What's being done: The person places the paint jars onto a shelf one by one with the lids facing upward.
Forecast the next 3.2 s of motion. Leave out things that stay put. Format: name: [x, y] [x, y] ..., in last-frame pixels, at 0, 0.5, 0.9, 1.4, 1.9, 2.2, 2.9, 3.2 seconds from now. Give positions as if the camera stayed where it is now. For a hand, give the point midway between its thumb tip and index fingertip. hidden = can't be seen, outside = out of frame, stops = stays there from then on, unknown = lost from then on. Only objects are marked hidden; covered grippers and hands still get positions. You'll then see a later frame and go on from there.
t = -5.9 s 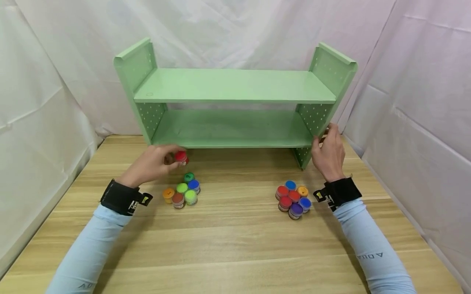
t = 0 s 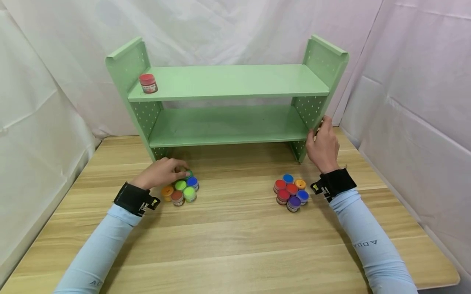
dark green-lidded paint jar: [188, 174] [187, 173] [184, 172] [185, 169] [186, 170] [186, 167] [184, 150] [177, 128]
left hand: [188, 174] [188, 173] [183, 167] [185, 171] [186, 171] [186, 168] [184, 150] [177, 128]

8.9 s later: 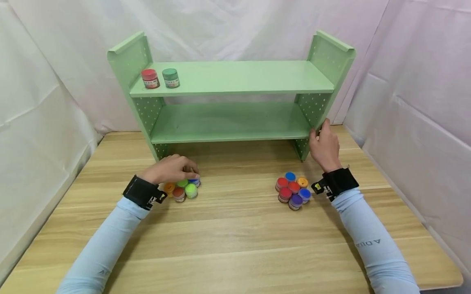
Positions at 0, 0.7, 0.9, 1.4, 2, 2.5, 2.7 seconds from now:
blue-lidded paint jar: [194, 180] [193, 175] [193, 173] [193, 169] [193, 151] [192, 125] [191, 114]
left hand: [197, 178] [196, 172] [197, 175] [196, 169] [195, 150] [194, 124] [193, 111]

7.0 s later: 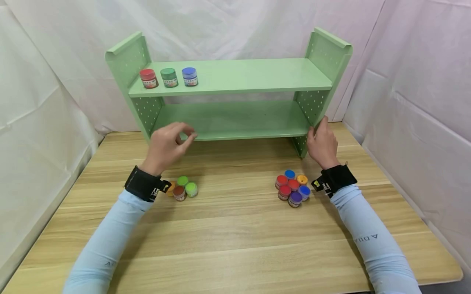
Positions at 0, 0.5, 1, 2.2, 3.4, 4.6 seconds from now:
lime green-lidded paint jar: [183, 181] [183, 181] [183, 181] [186, 179] [192, 169] [191, 168]
left hand: [194, 135] [197, 163] [193, 180] [185, 182] [194, 168] [193, 168]

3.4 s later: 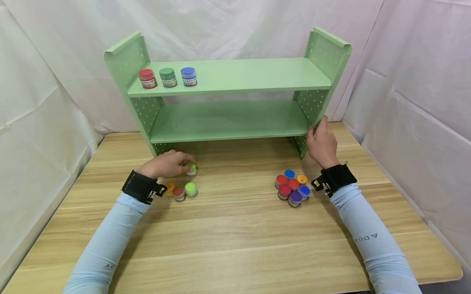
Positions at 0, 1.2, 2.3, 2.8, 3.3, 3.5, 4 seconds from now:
lime green-lidded paint jar: [191, 169] [190, 168] [196, 151] [199, 145] [200, 135] [201, 131] [204, 113]
left hand: [194, 168] [193, 168] [198, 150] [201, 146] [203, 136] [203, 132] [206, 113]

